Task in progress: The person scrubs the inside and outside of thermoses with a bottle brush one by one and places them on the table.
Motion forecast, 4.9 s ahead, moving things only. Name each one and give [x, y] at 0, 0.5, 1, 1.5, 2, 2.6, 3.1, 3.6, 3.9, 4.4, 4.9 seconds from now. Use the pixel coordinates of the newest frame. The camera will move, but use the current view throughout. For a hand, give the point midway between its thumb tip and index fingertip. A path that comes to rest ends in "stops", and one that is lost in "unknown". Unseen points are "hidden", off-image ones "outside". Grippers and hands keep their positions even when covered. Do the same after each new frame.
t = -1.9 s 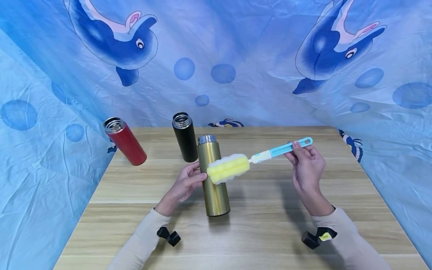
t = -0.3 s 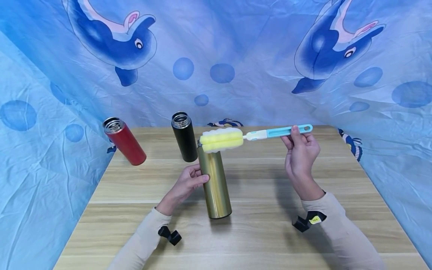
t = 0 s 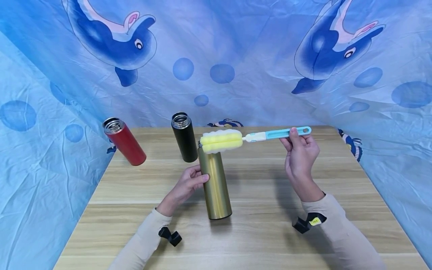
gold thermos: [215, 180] [215, 179] [214, 177] [215, 174] [215, 176] [214, 174] [213, 172] [213, 171] [213, 171] [213, 166] [214, 161]
sponge bottle brush with turquoise handle: [256, 137] [256, 142] [257, 148] [259, 154] [261, 156] [263, 161] [264, 171] [265, 179] [266, 183] [268, 190] [267, 193]
left hand: [208, 175] [207, 173] [206, 171] [206, 169] [206, 170] [205, 168] [204, 166] [205, 166] [205, 165] [204, 160] [203, 157]
right hand: [291, 128] [292, 133] [292, 140] [294, 145] [296, 148] [298, 152] [299, 159] [299, 166] [299, 167] [300, 171] [303, 177]

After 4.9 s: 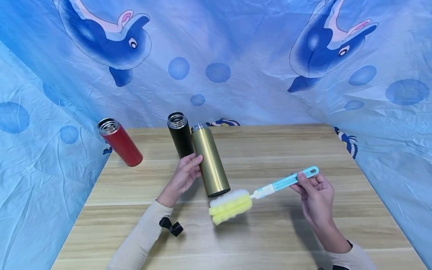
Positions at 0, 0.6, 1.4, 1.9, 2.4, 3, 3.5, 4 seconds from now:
gold thermos: [211, 160] [211, 161] [210, 162] [197, 163] [169, 158] [157, 145] [151, 140] [149, 139]
sponge bottle brush with turquoise handle: [264, 191] [260, 193] [260, 193] [265, 192] [273, 180] [279, 174] [285, 172] [286, 172]
left hand: [200, 156] [201, 157] [200, 157] [188, 160] [161, 160] [148, 144] [142, 139] [141, 140]
right hand: [299, 175] [295, 178] [296, 180] [299, 178] [309, 168] [315, 162] [323, 163] [323, 164]

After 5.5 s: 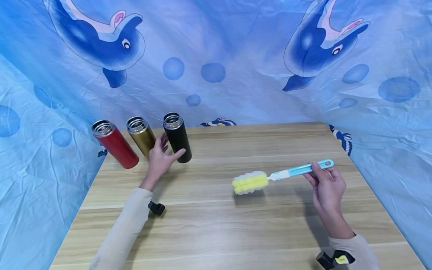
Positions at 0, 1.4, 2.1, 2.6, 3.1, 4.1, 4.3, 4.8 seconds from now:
black thermos: [178, 138] [180, 143] [191, 152] [201, 155] [208, 160] [212, 162] [212, 164] [211, 166]
sponge bottle brush with turquoise handle: [280, 175] [278, 166] [283, 137] [273, 112] [258, 90] [235, 99] [232, 100] [227, 109]
left hand: [170, 140] [178, 146] [189, 156] [200, 159] [208, 164] [214, 167] stops
right hand: [315, 164] [313, 151] [322, 108] [311, 68] [296, 30] [251, 37] [244, 38] [230, 53]

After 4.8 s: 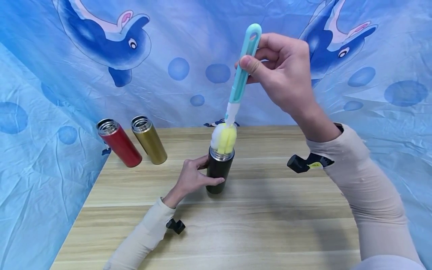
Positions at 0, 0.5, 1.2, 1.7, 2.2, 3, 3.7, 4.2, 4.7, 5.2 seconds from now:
black thermos: [219, 169] [218, 168] [217, 168] [216, 171] [210, 173] [211, 164] [209, 169] [208, 174] [207, 172] [207, 170]
sponge bottle brush with turquoise handle: [233, 110] [229, 119] [225, 127] [224, 132] [224, 134] [219, 133] [217, 137] [217, 145] [218, 148] [219, 148]
left hand: [217, 170] [217, 169] [215, 172] [213, 174] [207, 175] [208, 165] [207, 169] [206, 174] stops
right hand: [237, 55] [231, 69] [228, 84] [226, 91] [231, 94] [218, 113] [216, 117] [219, 118] [224, 124] [226, 124]

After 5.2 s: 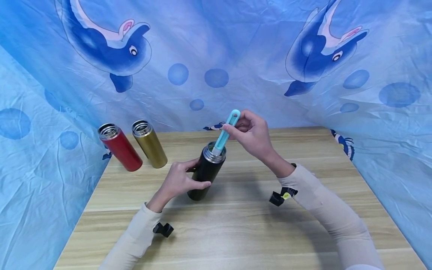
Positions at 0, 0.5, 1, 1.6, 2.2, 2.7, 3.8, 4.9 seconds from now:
sponge bottle brush with turquoise handle: [217, 149] [218, 147] [221, 146] [221, 146] [219, 148] [217, 149] [221, 149] [226, 142]
right hand: [224, 126] [228, 121] [234, 118] [233, 118] [227, 123] [224, 128] [234, 122] [241, 113]

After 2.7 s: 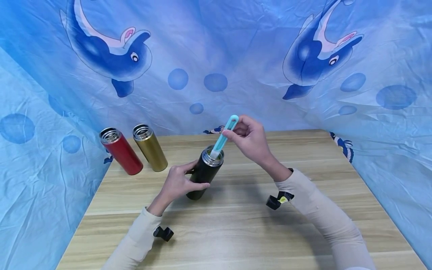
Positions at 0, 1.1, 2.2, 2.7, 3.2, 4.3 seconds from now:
sponge bottle brush with turquoise handle: [216, 151] [219, 152] [224, 145] [224, 146] [220, 150] [221, 150]
right hand: [223, 130] [232, 124] [239, 116] [241, 117] [236, 123] [236, 125]

